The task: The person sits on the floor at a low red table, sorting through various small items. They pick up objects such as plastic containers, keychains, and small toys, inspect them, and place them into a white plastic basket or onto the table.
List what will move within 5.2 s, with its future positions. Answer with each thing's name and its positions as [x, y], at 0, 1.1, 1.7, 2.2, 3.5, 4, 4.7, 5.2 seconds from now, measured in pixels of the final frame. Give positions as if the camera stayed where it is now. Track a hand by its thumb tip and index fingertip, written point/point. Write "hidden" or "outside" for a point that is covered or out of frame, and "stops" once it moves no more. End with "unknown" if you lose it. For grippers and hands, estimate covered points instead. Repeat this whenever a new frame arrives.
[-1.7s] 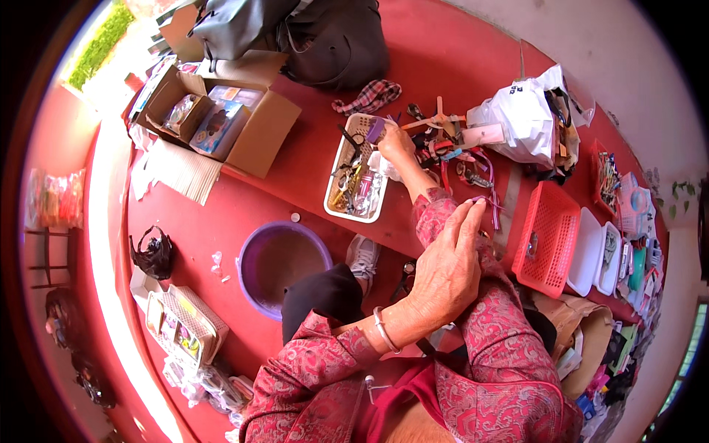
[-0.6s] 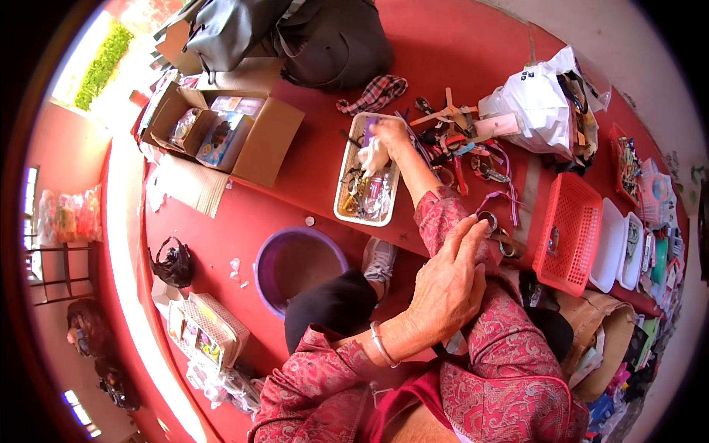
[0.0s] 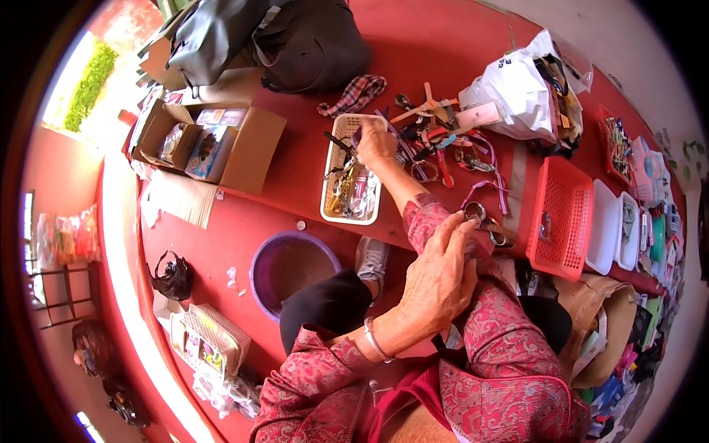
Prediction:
white wiping tissue: hidden [542, 255] [555, 218] hidden [558, 214] [517, 266] [543, 290] [547, 296]
light blue watch: [545, 227] [548, 226] [568, 193] [538, 267] [544, 290] [544, 285] [578, 347] [600, 368]
left hand: [467, 261]/[471, 220] [504, 249]/[513, 234] [516, 254]/[515, 235] [490, 205]/[493, 194] [495, 229]/[502, 224] [484, 210]/[489, 195] [519, 263]/[513, 238] [519, 264]/[520, 264]
right hand: [368, 139]/[369, 130] [539, 237]/[539, 230] [561, 199]/[559, 196] [510, 243]/[512, 234] [579, 182]/[575, 186] [507, 227]/[510, 216] [541, 259]/[537, 249] [541, 264]/[534, 252]

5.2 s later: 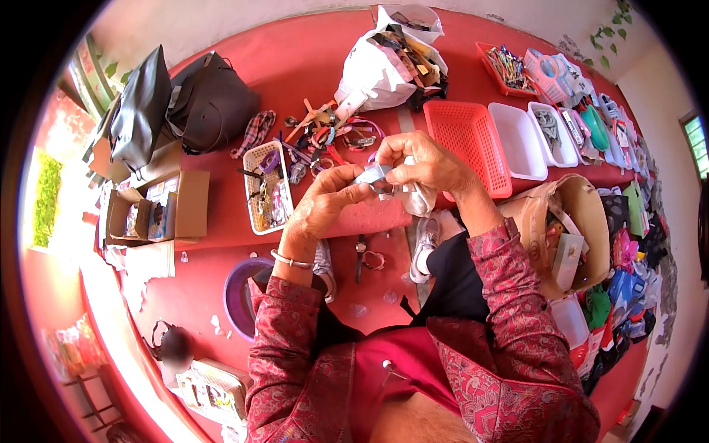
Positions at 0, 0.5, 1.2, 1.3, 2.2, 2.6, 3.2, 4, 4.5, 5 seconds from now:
white wiping tissue: [419, 197] [410, 178] [400, 186] [399, 188] [377, 204] [380, 163] [329, 177] [298, 188] [312, 183] [291, 184]
light blue watch: [374, 176] [373, 166] [369, 159] [368, 163] [335, 160] [352, 117] [245, 168] [259, 168] stops
left hand: [368, 181]/[375, 183] [351, 170]/[361, 177] [357, 164]/[368, 158] [361, 168]/[372, 165] [348, 164]/[359, 161] [363, 190]/[343, 163] [409, 265]/[412, 256] [369, 294]/[377, 273] [382, 290]/[391, 261] [381, 289]/[389, 264]
right hand: [389, 173]/[382, 168] [393, 118]/[390, 123] [374, 148]/[371, 152] [374, 140]/[372, 157] [346, 182]/[349, 183] [359, 136]/[361, 141] [256, 172]/[263, 169] [260, 181]/[261, 178] [272, 181]/[273, 179] [257, 184]/[257, 182]

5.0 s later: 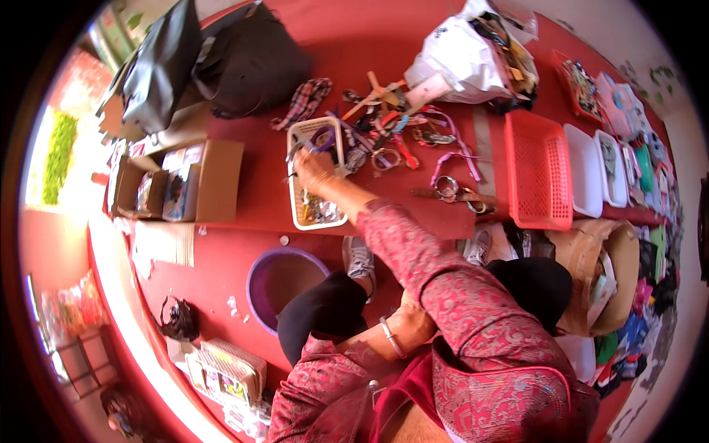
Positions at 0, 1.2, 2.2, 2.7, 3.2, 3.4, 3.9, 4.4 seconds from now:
white wiping tissue: [339, 173] [409, 191] [362, 219] [337, 235] [338, 230] [339, 229] [456, 219] [463, 180]
light blue watch: [301, 147] [301, 163] stops
silver watch with white strap: [445, 187] [445, 187] [445, 187] [445, 187] [445, 187] [445, 187] [440, 186] [458, 155]
left hand: [442, 322]/[452, 293] [446, 297]/[443, 293] [441, 335]/[435, 310] [439, 331]/[432, 302] [427, 324]/[424, 301] [427, 317]/[427, 302] [441, 296]/[442, 285] [446, 283]/[444, 279]
right hand: [298, 169]/[298, 166] [411, 168]/[410, 169] [317, 219]/[320, 222] [314, 217]/[305, 194] [316, 212]/[312, 209] [317, 202]/[308, 195] [451, 191]/[456, 188] [462, 153]/[460, 156]

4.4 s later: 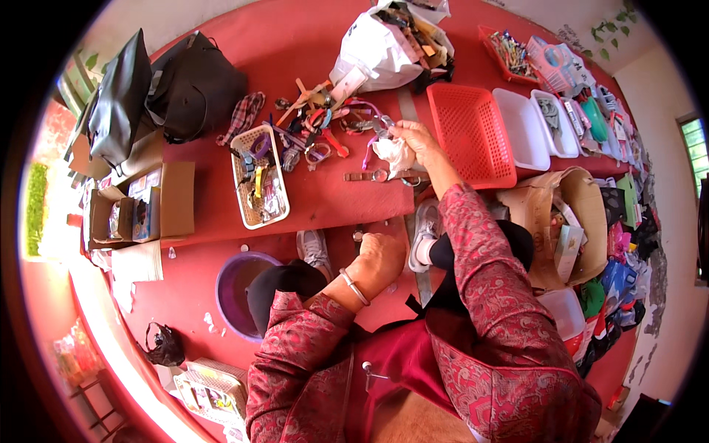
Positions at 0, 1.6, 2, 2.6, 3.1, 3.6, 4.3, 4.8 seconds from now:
white wiping tissue: [393, 155] [424, 188] [430, 195] [431, 197] [426, 189] [418, 157] [458, 135] [427, 187]
silver watch with white strap: [383, 132] [414, 165] [415, 174] [411, 179] [410, 163] [411, 167] [412, 172] [391, 159]
left hand: [389, 252]/[388, 249] [371, 154]/[395, 152] [375, 161]/[394, 164] [381, 165]/[382, 179] [378, 157]/[406, 157] [411, 180]/[411, 173] [401, 184]/[402, 190] [371, 169]/[387, 156]
right hand: [388, 130]/[387, 133] [421, 162]/[413, 143] [420, 174]/[413, 151] [421, 177]/[410, 155] [427, 140]/[414, 142] [426, 135]/[424, 133] [467, 94]/[464, 95] [408, 153]/[401, 126]

